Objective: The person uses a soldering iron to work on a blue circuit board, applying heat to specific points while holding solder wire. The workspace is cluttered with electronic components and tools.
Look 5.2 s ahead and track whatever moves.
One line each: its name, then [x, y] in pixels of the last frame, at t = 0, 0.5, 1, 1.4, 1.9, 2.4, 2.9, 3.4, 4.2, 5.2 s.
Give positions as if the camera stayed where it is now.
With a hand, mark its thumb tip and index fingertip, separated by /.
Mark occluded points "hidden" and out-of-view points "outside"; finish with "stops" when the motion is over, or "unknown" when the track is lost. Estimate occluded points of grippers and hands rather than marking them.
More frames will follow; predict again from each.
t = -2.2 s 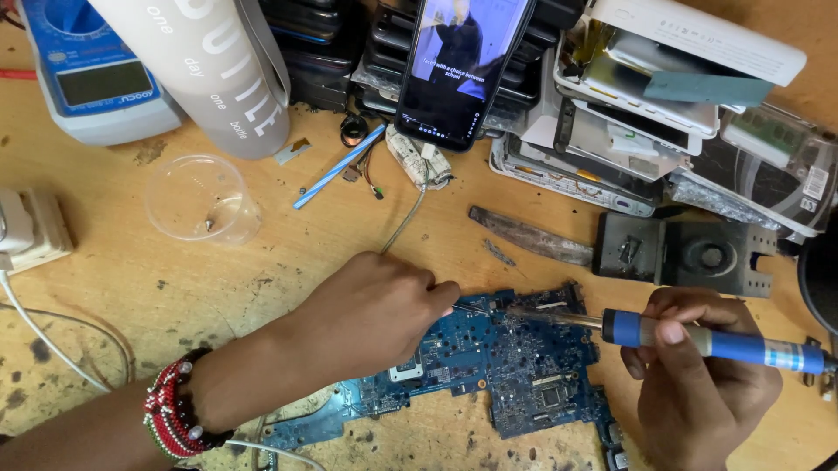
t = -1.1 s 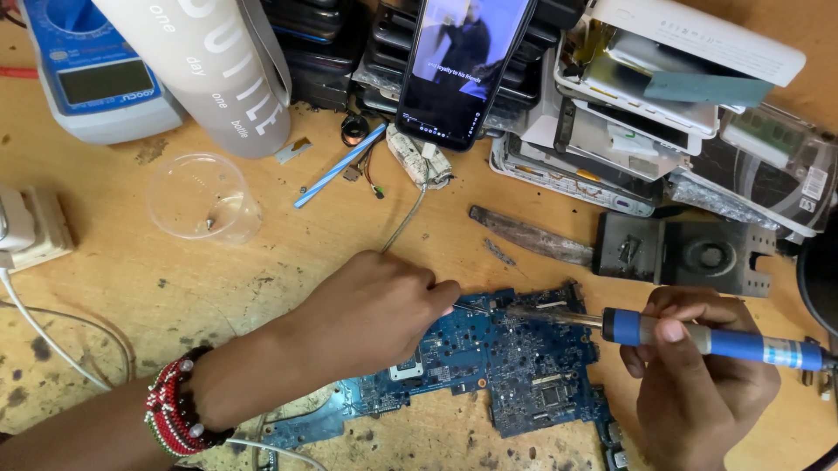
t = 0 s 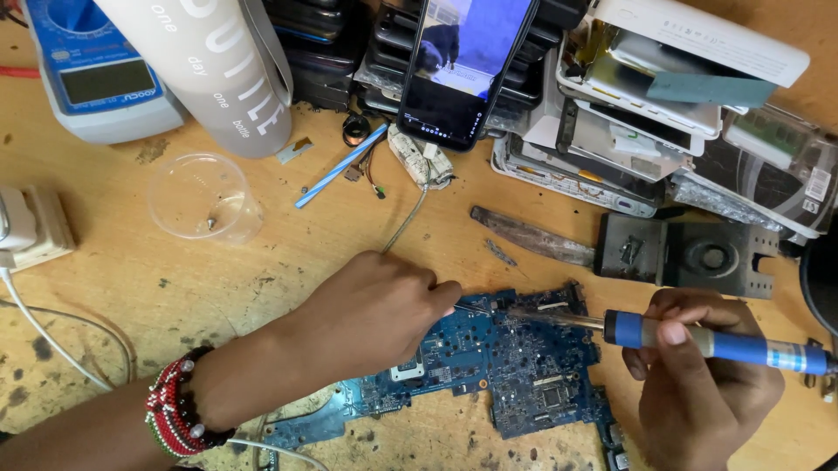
left hand: [410, 307]/[423, 309] [410, 306]/[425, 308] [408, 308]/[424, 308] [414, 307]/[424, 308] [417, 306]/[426, 308] [425, 305]/[428, 308] [416, 306]/[427, 309] [424, 309]/[429, 307] stops

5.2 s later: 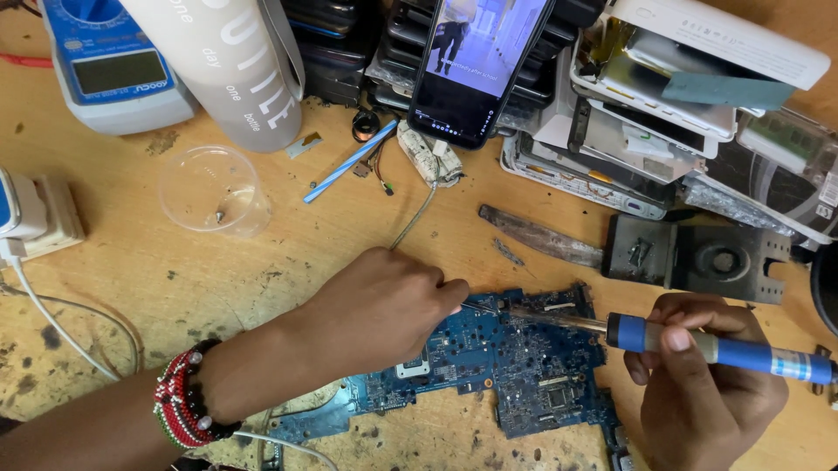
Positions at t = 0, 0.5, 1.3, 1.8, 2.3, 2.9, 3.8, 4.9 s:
blue soldering iron: [683, 341] [683, 342] [684, 342] [684, 343] [692, 344] [706, 345] [694, 348] [680, 342]
left hand: [432, 307]/[436, 305] [437, 307]/[437, 304] [436, 306]/[437, 304] [418, 305]/[433, 305] [417, 305]/[431, 306] [440, 306]/[432, 306] [417, 301]/[428, 304] [414, 302]/[423, 310]
right hand: [673, 327]/[672, 325] [672, 327]/[671, 329] [673, 326]/[673, 324] [673, 328]/[670, 326] [679, 328]/[675, 328] [696, 331]/[697, 332] [679, 331]/[681, 330] [664, 324]/[662, 327]

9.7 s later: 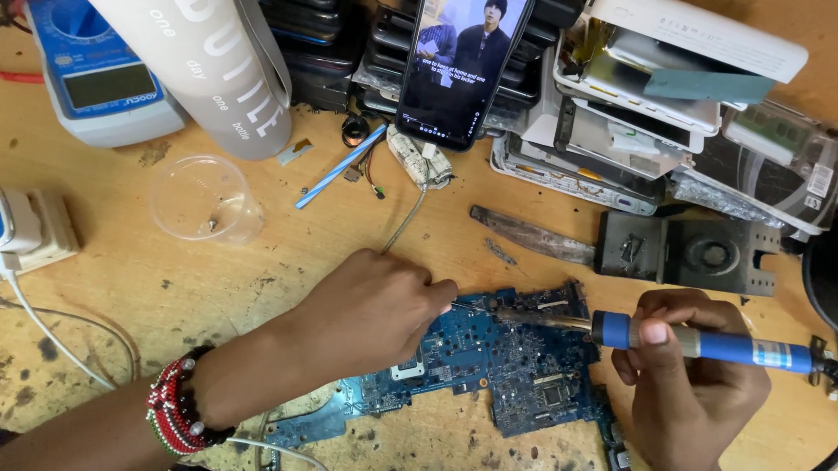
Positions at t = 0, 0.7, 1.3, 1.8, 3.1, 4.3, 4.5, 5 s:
right hand: [649, 316]/[652, 323] [649, 318]/[653, 324] [649, 315]/[651, 323] [644, 314]/[649, 323] [649, 317]/[653, 324] [665, 330]/[666, 330] [664, 327]/[664, 329] [671, 326]/[672, 332]

